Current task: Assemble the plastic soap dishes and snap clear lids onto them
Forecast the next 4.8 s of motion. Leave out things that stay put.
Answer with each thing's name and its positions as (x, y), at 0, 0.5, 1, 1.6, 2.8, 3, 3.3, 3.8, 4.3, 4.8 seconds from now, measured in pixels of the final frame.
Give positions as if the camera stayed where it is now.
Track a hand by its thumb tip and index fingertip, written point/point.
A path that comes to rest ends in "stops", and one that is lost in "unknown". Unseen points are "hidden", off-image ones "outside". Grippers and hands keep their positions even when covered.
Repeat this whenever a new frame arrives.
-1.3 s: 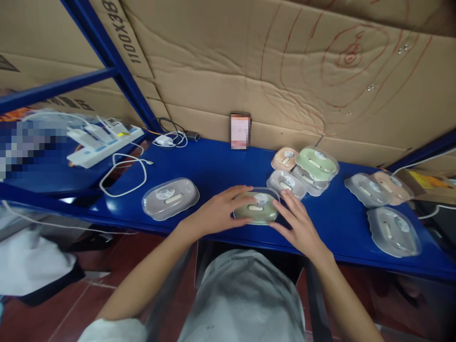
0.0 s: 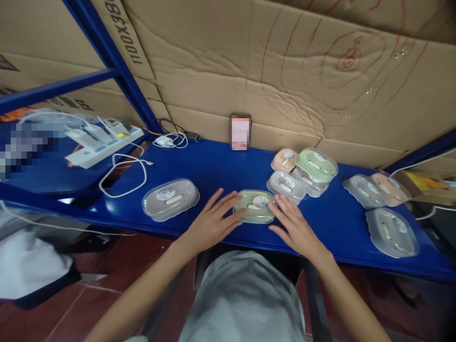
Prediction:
clear plastic lid: (255, 203) (255, 203) (255, 203) (255, 203) (255, 203) (255, 203) (255, 203) (249, 198) (223, 152) (227, 148)
gray soap dish tray: (171, 199) (196, 185) (218, 174) (223, 171) (217, 160) stops
clear plastic lid: (170, 196) (195, 180) (218, 161) (212, 146) stops
gray soap dish tray: (286, 187) (272, 179) (256, 174) (256, 174) (262, 174) (260, 173) (259, 176) (255, 176) (261, 176) (264, 177)
clear plastic lid: (286, 183) (272, 176) (256, 170) (256, 170) (260, 169) (259, 168) (256, 163) (248, 167) stops
green soap dish tray: (316, 165) (316, 165) (312, 162) (307, 159) (273, 149) (263, 148) stops
clear plastic lid: (318, 161) (318, 161) (322, 160) (326, 158) hidden hidden hidden hidden hidden hidden
left hand: (235, 219)/(243, 211) (211, 202)/(208, 182) (220, 164)/(219, 159) (225, 182)/(227, 177) (256, 178)/(261, 171) (255, 181)/(262, 170) (254, 164)/(257, 159) (246, 217)/(251, 197) (223, 160)/(221, 148) (245, 226)/(250, 214)
right hand: (276, 223)/(273, 203) (268, 210)/(270, 187) unknown

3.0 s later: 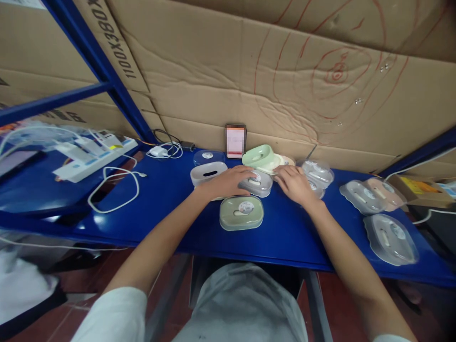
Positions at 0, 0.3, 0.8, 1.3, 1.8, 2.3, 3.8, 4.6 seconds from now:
green soap dish tray: (241, 214) (241, 214) (241, 214) (241, 214) (244, 219) (213, 204) (171, 176) (171, 176)
clear plastic lid: (242, 210) (242, 210) (244, 212) (218, 163) (221, 159) stops
cream soap dish base: hidden hidden hidden hidden hidden (223, 238) (245, 175) (245, 175)
gray soap dish tray: (256, 182) (256, 186) (251, 185) (257, 186) (259, 189) (248, 199) stops
clear plastic lid: (255, 178) (252, 173) (244, 177) (244, 177) (244, 177) (244, 177) hidden hidden
cream soap dish base: hidden hidden hidden hidden (256, 200) (251, 214) stops
gray soap dish tray: (306, 192) (306, 192) (306, 192) (306, 192) (306, 192) (306, 192) (298, 210) (305, 207)
gray soap dish tray: (390, 239) (390, 239) (390, 239) (390, 239) (390, 239) (390, 239) (390, 239) (348, 225)
clear plastic lid: (393, 235) (393, 235) (393, 235) (393, 235) (393, 235) (393, 235) (393, 235) (353, 222)
left hand: (251, 191)/(258, 179) (250, 174)/(253, 169) (243, 229)/(247, 208) (219, 171)/(216, 158) (242, 239)/(247, 226) (210, 219)/(214, 211) (291, 219)/(301, 201) (306, 245)/(309, 216)
right hand: (279, 176)/(274, 171) (281, 179)/(275, 169) (258, 197)/(256, 190) (262, 197)/(257, 187) (268, 196)/(251, 188) (238, 242)/(226, 229) (294, 221)/(289, 211) (342, 228)/(356, 212)

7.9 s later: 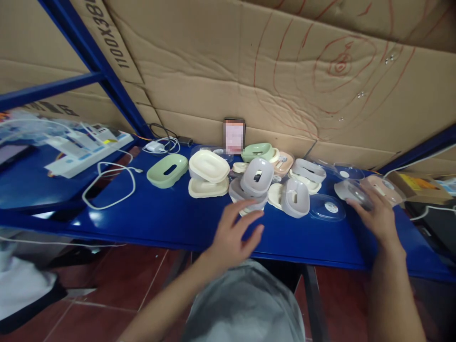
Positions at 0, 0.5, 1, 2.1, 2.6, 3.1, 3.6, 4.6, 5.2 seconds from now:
gray soap dish tray: (353, 194) (286, 205) (281, 197) (313, 178) stops
clear plastic lid: (356, 191) (310, 180) hidden hidden hidden hidden hidden hidden hidden
cream soap dish base: hidden hidden hidden (339, 187) (347, 195) stops
peach soap dish tray: (385, 190) (385, 190) (385, 190) (385, 190) (350, 197) (286, 208) (255, 200) (223, 185) (223, 185)
clear plastic lid: (387, 187) (387, 187) (387, 187) (387, 187) (356, 186) (309, 184) hidden hidden hidden
left hand: (258, 223)/(263, 209) (304, 215)/(273, 182) (301, 211)/(268, 177) (314, 251)/(323, 235) (314, 252)/(320, 242) (303, 221)/(270, 182) (266, 226)/(237, 178) (199, 209)/(149, 194) (207, 215)/(201, 202)
right hand: (348, 198)/(359, 186) (314, 186)/(310, 171) (294, 220)/(286, 197) (351, 197)/(348, 188) unknown

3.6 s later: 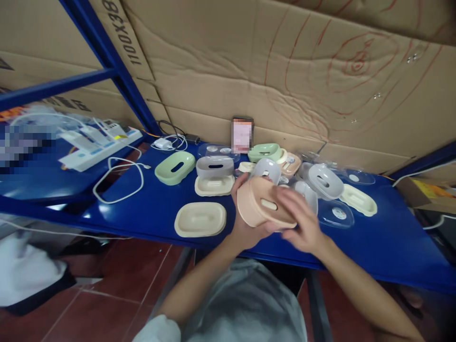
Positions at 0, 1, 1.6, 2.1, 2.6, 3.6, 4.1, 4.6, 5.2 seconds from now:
peach soap dish tray: (265, 203) (232, 186) stops
cream soap dish base: hidden (191, 199) (191, 202) (190, 195) (188, 190) (188, 191) (187, 190) (188, 194) (188, 194)
peach soap dish tray: (291, 163) (288, 167) (288, 168) (294, 160) (289, 163) (280, 169) (281, 160) (298, 144) (290, 147)
cream soap dish base: hidden hidden hidden (288, 162) (283, 162) (275, 161) hidden hidden (305, 142)
left hand: (276, 231)/(246, 179) (205, 209)/(158, 192) (213, 215)/(208, 202) (214, 211)/(213, 197) (209, 200)/(210, 190) (211, 201)/(212, 194) (216, 201)/(217, 193) (303, 161)/(301, 125) (298, 146)/(286, 123)
right hand: (287, 226)/(282, 190) (284, 171)/(284, 160) (277, 170)/(283, 154) (303, 142)/(297, 139) unknown

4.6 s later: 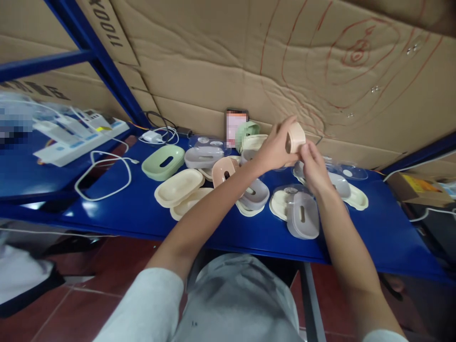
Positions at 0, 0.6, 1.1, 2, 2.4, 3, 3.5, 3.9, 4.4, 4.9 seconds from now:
gray soap dish tray: (303, 215) (303, 215) (303, 215) (314, 215) (312, 212) (314, 211) (259, 235) (253, 233) (256, 236) (261, 233)
cream soap dish base: (188, 204) (188, 204) (188, 204) (188, 204) (218, 229) (250, 236) hidden hidden hidden hidden
peach soap dish tray: (295, 138) (286, 141) (286, 159) (272, 156) stops
cream soap dish base: hidden (302, 134) (287, 159) stops
left hand: (300, 155)/(299, 118) (295, 140)/(283, 116) (281, 151)/(289, 128) (228, 239)/(233, 226) (222, 254)/(238, 244) (239, 252)/(242, 243) (239, 255)/(243, 243) (239, 252)/(241, 245) (242, 256)/(244, 248) (248, 253)/(249, 242)
right hand: (304, 144)/(295, 138) (304, 145)/(293, 142) (316, 157)/(313, 145) (329, 244)/(326, 227) (282, 246)/(280, 228) (311, 231)/(317, 220) (277, 261)/(271, 248) (267, 258)/(260, 245) (293, 213)/(289, 196) (299, 219)/(300, 201)

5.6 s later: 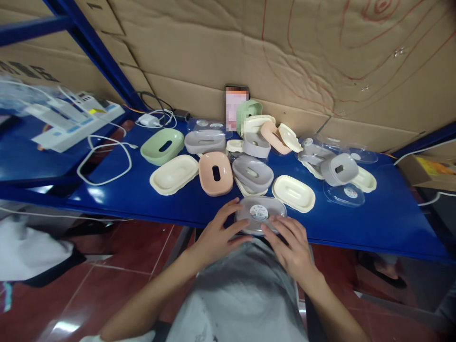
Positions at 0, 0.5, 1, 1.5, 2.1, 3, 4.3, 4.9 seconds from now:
gray soap dish tray: (261, 216) (229, 217) (124, 187) (122, 175) stops
cream soap dish base: (294, 193) (294, 193) (291, 193) (293, 205) (283, 213) (264, 219) hidden hidden
clear plastic lid: (345, 193) (345, 193) (345, 193) (345, 193) (344, 194) (316, 197) (313, 196) (291, 186)
gray soap dish tray: (340, 169) (340, 169) (340, 169) (340, 169) (340, 169) (288, 204) (264, 218) (266, 218)
clear plastic lid: (259, 211) (227, 212) (121, 182) (118, 171) stops
left hand: (249, 235)/(249, 222) (214, 231)/(211, 217) (146, 202)/(105, 195) (142, 188)/(103, 177) (225, 225)/(233, 215) (248, 230)/(248, 226) (250, 234)/(254, 229) (250, 235)/(254, 228)
right hand: (274, 238)/(261, 228) (284, 229)/(280, 212) (278, 224)/(271, 209) (300, 227)/(293, 217) (335, 207)/(343, 194) (309, 226)/(298, 217) (299, 224)/(296, 206) (303, 218)/(305, 203)

